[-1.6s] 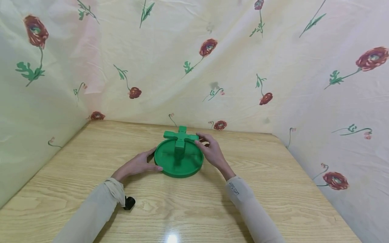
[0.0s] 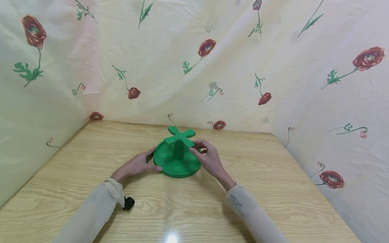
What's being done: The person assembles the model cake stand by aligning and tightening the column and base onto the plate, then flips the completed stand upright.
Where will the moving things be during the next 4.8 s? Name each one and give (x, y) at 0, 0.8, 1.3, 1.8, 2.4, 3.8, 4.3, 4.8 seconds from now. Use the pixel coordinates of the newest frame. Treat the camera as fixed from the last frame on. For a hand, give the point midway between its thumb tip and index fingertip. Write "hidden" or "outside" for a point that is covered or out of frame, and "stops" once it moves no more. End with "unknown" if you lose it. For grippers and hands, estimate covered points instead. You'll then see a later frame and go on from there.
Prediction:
right hand: (197, 145) (206, 138) (202, 136) (200, 135) (202, 136) (200, 143) (199, 145) (195, 148)

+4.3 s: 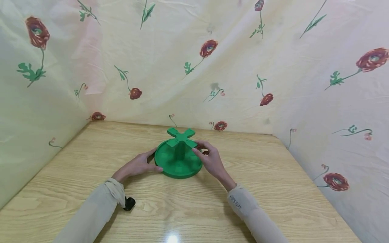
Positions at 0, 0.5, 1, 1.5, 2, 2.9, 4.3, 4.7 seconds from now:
right hand: (200, 146) (196, 149) (206, 143) (203, 138) (203, 138) (201, 144) (202, 141) (203, 136)

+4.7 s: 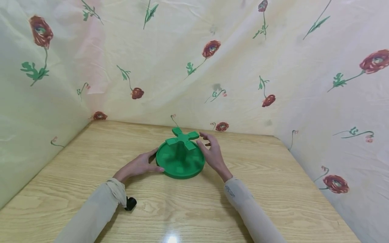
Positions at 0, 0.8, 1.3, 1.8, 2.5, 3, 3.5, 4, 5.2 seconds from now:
right hand: (205, 137) (203, 136) (204, 138) (204, 141) (204, 143) (203, 145) (202, 146) (202, 146) (209, 150)

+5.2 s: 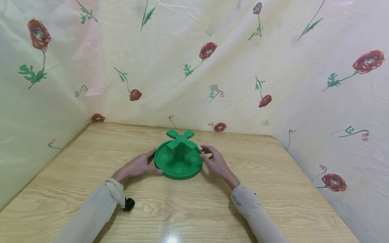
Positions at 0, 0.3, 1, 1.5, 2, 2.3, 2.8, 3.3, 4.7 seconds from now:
green model cake stand: (179, 155) (180, 155) (179, 156) (179, 156) (182, 147) (185, 140) (188, 138) (188, 144) (190, 147)
left hand: (165, 159) (165, 160) (166, 159) (166, 158) (167, 149) (168, 144) (175, 138) (173, 136) (173, 140)
right hand: (207, 150) (208, 157) (205, 161) (205, 161) (209, 152) (213, 145) (219, 139) (218, 138) (218, 143)

